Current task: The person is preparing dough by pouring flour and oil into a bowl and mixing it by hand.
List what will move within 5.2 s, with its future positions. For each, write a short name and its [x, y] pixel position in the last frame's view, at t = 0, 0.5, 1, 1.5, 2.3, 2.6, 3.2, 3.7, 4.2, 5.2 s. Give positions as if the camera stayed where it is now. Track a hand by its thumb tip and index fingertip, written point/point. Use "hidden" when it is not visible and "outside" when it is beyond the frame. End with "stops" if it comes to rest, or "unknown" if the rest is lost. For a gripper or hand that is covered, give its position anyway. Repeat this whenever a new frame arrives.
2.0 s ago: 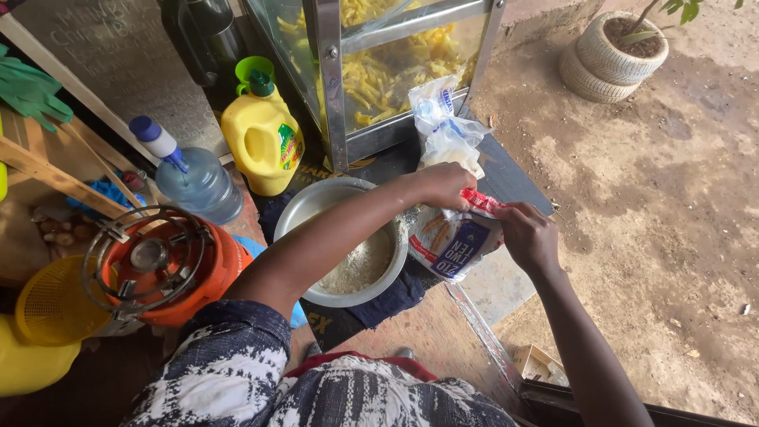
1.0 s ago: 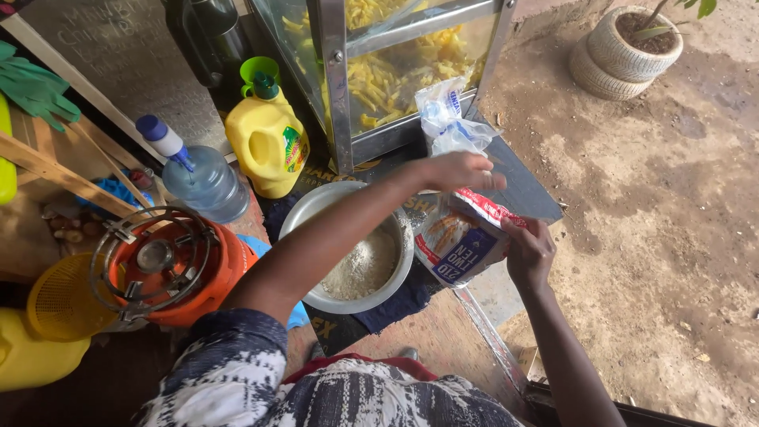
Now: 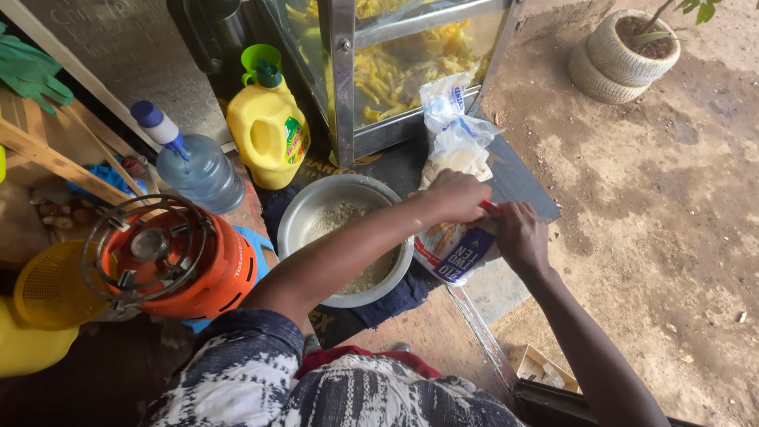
red, white and blue flour bag: [458, 247] [469, 245] [537, 147] [509, 125] [503, 111] [506, 111] [504, 113] [507, 111] [511, 133] [511, 133]
metal mixing bowl: [345, 241] [345, 241] [345, 241] [345, 241] [345, 241] [345, 241] [345, 241] [349, 238] [396, 261] [502, 330]
left hand: [485, 216]/[482, 203] [494, 207]/[492, 206] [448, 172]/[448, 172] [378, 237]/[386, 239] [344, 242]/[354, 248] [306, 252]/[314, 252] [292, 262]/[269, 260] [310, 264]/[301, 279] [349, 276]/[335, 291] [382, 314]/[375, 310]
right hand: [496, 213]/[497, 216] [508, 209]/[506, 216] [560, 125]/[576, 132] [547, 104]/[545, 112] [533, 76]/[536, 80] [562, 58]/[554, 75] [507, 105]/[524, 102] [511, 124]/[534, 105] [453, 261]/[460, 254] [504, 365]/[526, 365]

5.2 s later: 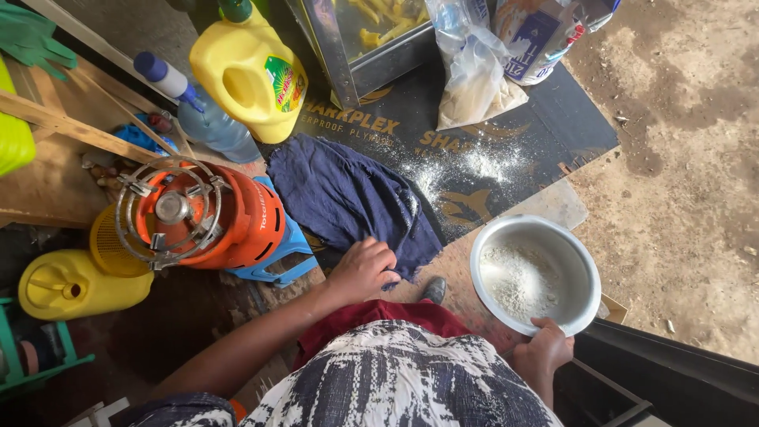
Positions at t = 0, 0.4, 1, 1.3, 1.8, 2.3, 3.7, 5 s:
metal mixing bowl: [535, 276] [523, 280] [509, 276] [506, 267] [491, 258] [490, 251] [501, 256] [409, 176]
left hand: [396, 272]/[388, 268] [407, 196]/[388, 180] [448, 143]/[415, 130] [481, 172]/[446, 155] [485, 175]/[458, 162] [521, 187]/[508, 169] [526, 213]/[524, 203] [374, 192]/[380, 184]
right hand: [532, 320]/[557, 319] [524, 324]/[550, 319] [513, 320]/[535, 311] [507, 310]/[533, 307] [495, 298]/[519, 293] [495, 294]/[517, 287] [511, 299]/[536, 293] [450, 212]/[468, 197]

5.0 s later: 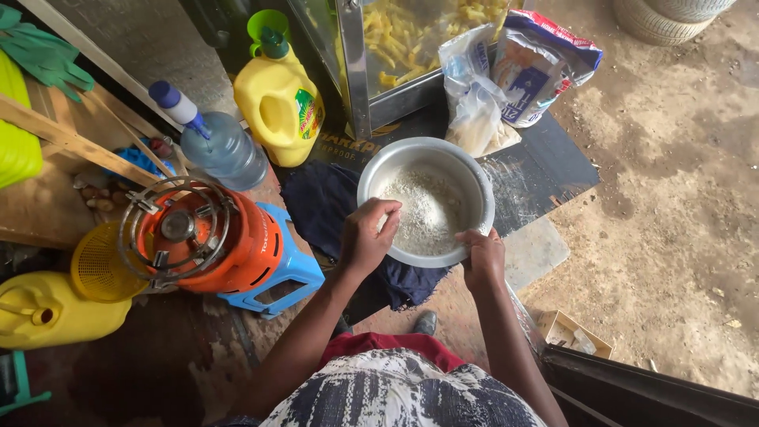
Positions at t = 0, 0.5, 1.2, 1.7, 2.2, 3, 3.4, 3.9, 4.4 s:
clear plastic sugar bag: [479, 119] [479, 119] [478, 116] [519, 91] [358, 160] [362, 165] [368, 173] [358, 171] [350, 170]
left hand: [397, 214]/[403, 206] [423, 207]/[422, 197] [397, 220]/[396, 207] [399, 179]/[458, 188] [359, 171]/[363, 163] [372, 181]/[339, 159] [374, 181]/[348, 164] [351, 167]/[325, 157] [341, 163]/[314, 152]
right hand: [458, 238]/[474, 225] [431, 229]/[429, 214] [482, 109]/[493, 112] [573, 55]/[562, 48] [392, 171]/[412, 141] [427, 181]/[421, 178] [425, 186]/[419, 176] [421, 180]/[413, 174] [418, 178]/[407, 180]

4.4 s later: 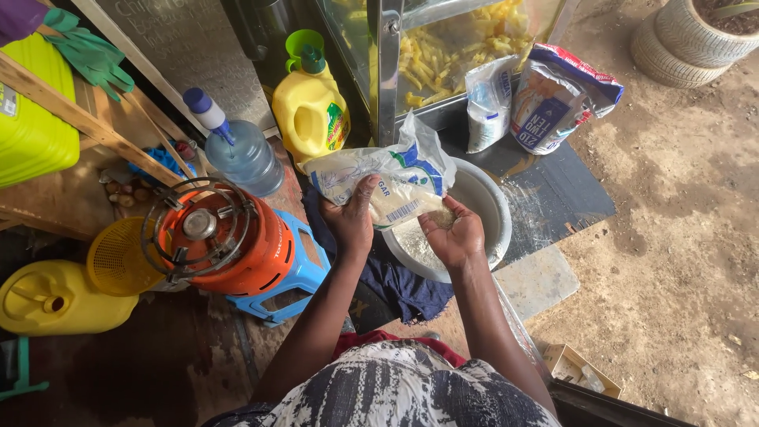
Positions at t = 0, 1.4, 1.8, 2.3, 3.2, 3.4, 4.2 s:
clear plastic sugar bag: [382, 179] [368, 179] [382, 178] [406, 177] [372, 164] [365, 168] [394, 172]
left hand: [375, 171]/[350, 159] [312, 168]/[335, 159] [336, 170]/[360, 159] [373, 173]/[397, 168] [343, 163]/[333, 162] [334, 167]/[334, 167] [350, 169]/[388, 171]
right hand: [443, 193]/[432, 194] [450, 184]/[442, 180] [459, 192]/[452, 188] [461, 196]/[459, 190] [454, 177]/[448, 172] [453, 171]/[448, 167] [431, 218]/[420, 206]

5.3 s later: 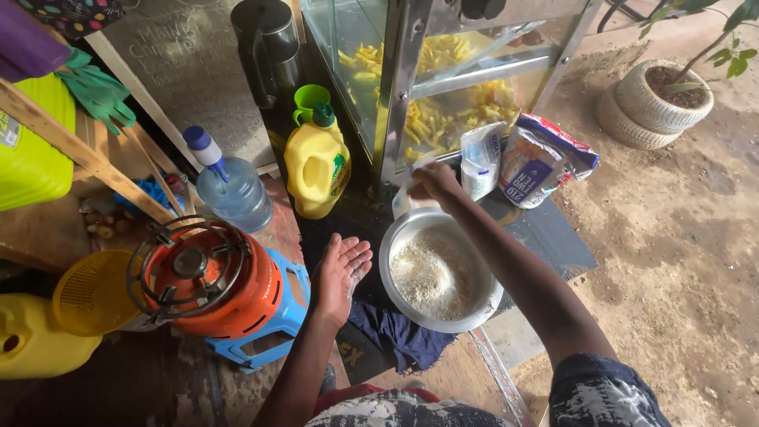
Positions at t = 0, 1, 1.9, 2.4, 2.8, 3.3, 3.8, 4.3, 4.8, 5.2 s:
white and blue salt bag: [480, 160] [467, 193] [406, 332] [424, 326] [428, 325] [429, 320] [434, 325] [426, 323] [403, 319] [398, 324]
left hand: [333, 234]/[357, 239] [429, 228]/[401, 156] [405, 299]/[438, 330] [431, 364]/[433, 314] [434, 405]/[427, 310] [434, 395]/[426, 311] outside/[460, 379] outside/[448, 412] [412, 330]/[418, 337] [415, 327]/[414, 326]
right hand: [416, 169]/[419, 170] [496, 160]/[507, 174] [455, 257]/[443, 261] [444, 264]/[440, 265] [440, 266]/[432, 264] [442, 264]/[433, 261] [446, 262]/[438, 259] [445, 259]/[437, 256] stops

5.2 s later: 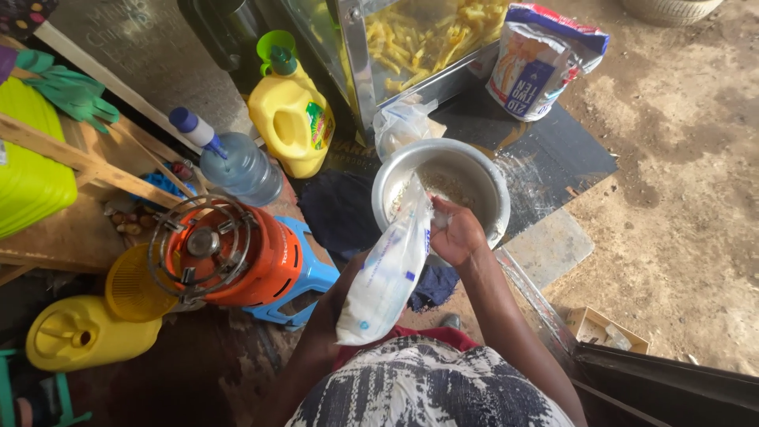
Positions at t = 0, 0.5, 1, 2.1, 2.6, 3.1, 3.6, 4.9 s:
white and blue salt bag: [387, 267] [357, 265] [360, 265] [363, 263] [377, 257] [392, 252] [385, 255] [359, 266]
left hand: [405, 266]/[403, 266] [362, 268]/[361, 266] [356, 265]/[355, 263] [354, 266]/[357, 264] [349, 272]/[353, 269] [353, 268]/[358, 266] [348, 269]/[355, 266] [369, 239]/[381, 237]
right hand: [433, 195]/[423, 192] [441, 182]/[429, 176] [447, 154]/[446, 152] [419, 194]/[411, 184] [422, 181]/[414, 184] [433, 184]/[426, 192] [429, 189]/[421, 195] [437, 172]/[422, 158]

